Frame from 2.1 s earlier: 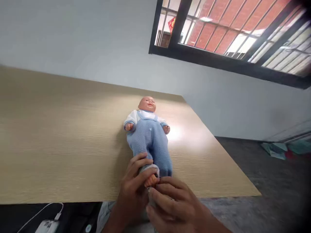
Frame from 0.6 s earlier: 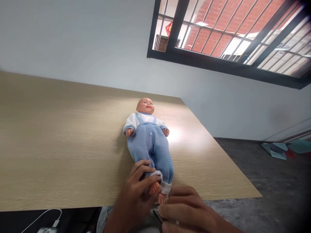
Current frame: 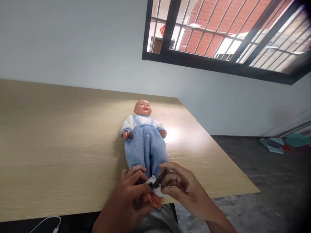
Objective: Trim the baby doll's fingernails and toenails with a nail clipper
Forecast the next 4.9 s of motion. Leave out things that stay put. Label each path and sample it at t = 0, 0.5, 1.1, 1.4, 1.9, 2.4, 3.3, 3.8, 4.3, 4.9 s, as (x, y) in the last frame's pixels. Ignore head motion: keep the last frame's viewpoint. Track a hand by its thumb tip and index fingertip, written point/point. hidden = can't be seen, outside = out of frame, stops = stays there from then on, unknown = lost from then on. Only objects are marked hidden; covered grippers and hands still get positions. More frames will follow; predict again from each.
metal nail clipper: (160, 179) (154, 164) (134, 121) (143, 116) hidden hidden (138, 122) (132, 121) (135, 123) (138, 122)
baby doll in blue overalls: (144, 142) (146, 143) (145, 142) (144, 129) (144, 120) (144, 122) (139, 128) stops
left hand: (151, 200)/(153, 198) (136, 163)/(138, 148) (129, 130)/(132, 130) (133, 121)/(135, 119) (135, 125)/(136, 120) (134, 125)/(135, 122) (134, 125)/(136, 124) (134, 124)/(136, 124) (133, 124)/(136, 119) (130, 124)/(129, 124)
right hand: (162, 187)/(159, 166) (156, 168)/(155, 151) (136, 126)/(137, 118) (142, 120)/(145, 111) unknown

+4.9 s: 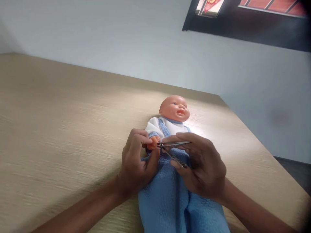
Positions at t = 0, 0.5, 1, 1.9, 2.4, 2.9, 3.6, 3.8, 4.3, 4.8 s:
metal nail clipper: (173, 150) (161, 165) (155, 160) (160, 166) (154, 169) (163, 167) (153, 162) (151, 161) (159, 174) hidden
baby doll in blue overalls: (173, 168) (168, 204) (166, 220) (167, 210) (167, 211) (171, 207) (172, 205) (174, 206) (186, 209) hidden
left hand: (153, 145)/(153, 150) (152, 146)/(155, 149) (150, 147)/(155, 148) (152, 148)/(149, 154) (155, 147)/(151, 155) (149, 151)/(143, 156) (151, 150)/(143, 158) (152, 149)/(144, 158) (152, 149)/(142, 157) (158, 156)/(149, 162)
right hand: (170, 160)/(170, 139) (170, 167)/(158, 165) (168, 172)/(154, 174) (166, 167)/(157, 171) (160, 173)/(147, 180) (164, 169)/(162, 164) (164, 176)/(155, 177) (163, 176)/(155, 177) (158, 175)/(149, 176) unknown

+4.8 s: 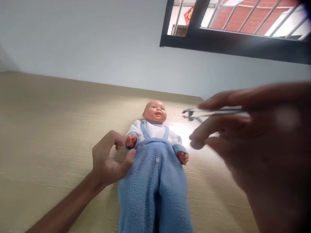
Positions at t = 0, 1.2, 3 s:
metal nail clipper: (207, 115) (203, 158) hidden
baby doll in blue overalls: (155, 163) (176, 142) (171, 139)
left hand: (134, 147)/(125, 151) (189, 160)/(186, 162) (185, 157)/(185, 164)
right hand: (195, 133)/(213, 116) (200, 164)/(203, 152) unknown

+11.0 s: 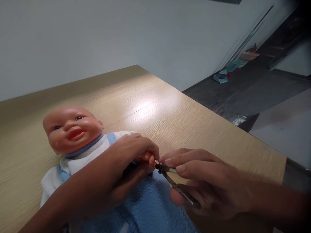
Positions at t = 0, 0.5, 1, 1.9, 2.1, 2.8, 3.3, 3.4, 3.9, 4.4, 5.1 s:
metal nail clipper: (175, 180) (175, 164) (178, 167) (182, 154) hidden hidden hidden hidden hidden hidden hidden
baby doll in blue overalls: (114, 197) (114, 199) (116, 205) outside outside hidden hidden hidden hidden hidden hidden
right hand: (169, 197)/(172, 177) (161, 182)/(169, 151) (171, 178)/(173, 157) (174, 166)/(176, 149) unknown

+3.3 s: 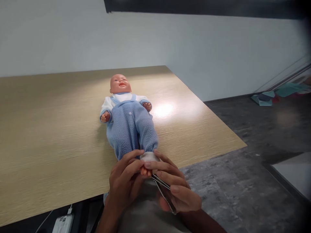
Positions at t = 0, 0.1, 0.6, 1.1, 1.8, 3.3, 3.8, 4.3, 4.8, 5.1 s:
metal nail clipper: (163, 188) (161, 191) (160, 193) (158, 194) (166, 185) (155, 188) (152, 196) (153, 184) (146, 189) (142, 191)
left hand: (142, 169)/(144, 164) (142, 168)/(144, 163) (144, 169)/(145, 164) (144, 169)/(145, 163) (145, 169)/(152, 169) (149, 171)/(155, 167) (147, 170)/(154, 168) (149, 169)/(149, 169) (148, 179)/(149, 169) (147, 175)/(148, 169)
right hand: (152, 213)/(155, 188) (156, 216)/(160, 195) (152, 205)/(148, 183) (146, 205)/(152, 190) (163, 209)/(181, 176) (151, 195)/(147, 172) (148, 194)/(138, 180) (150, 195)/(153, 169) (143, 188)/(134, 175) (141, 186)/(128, 176)

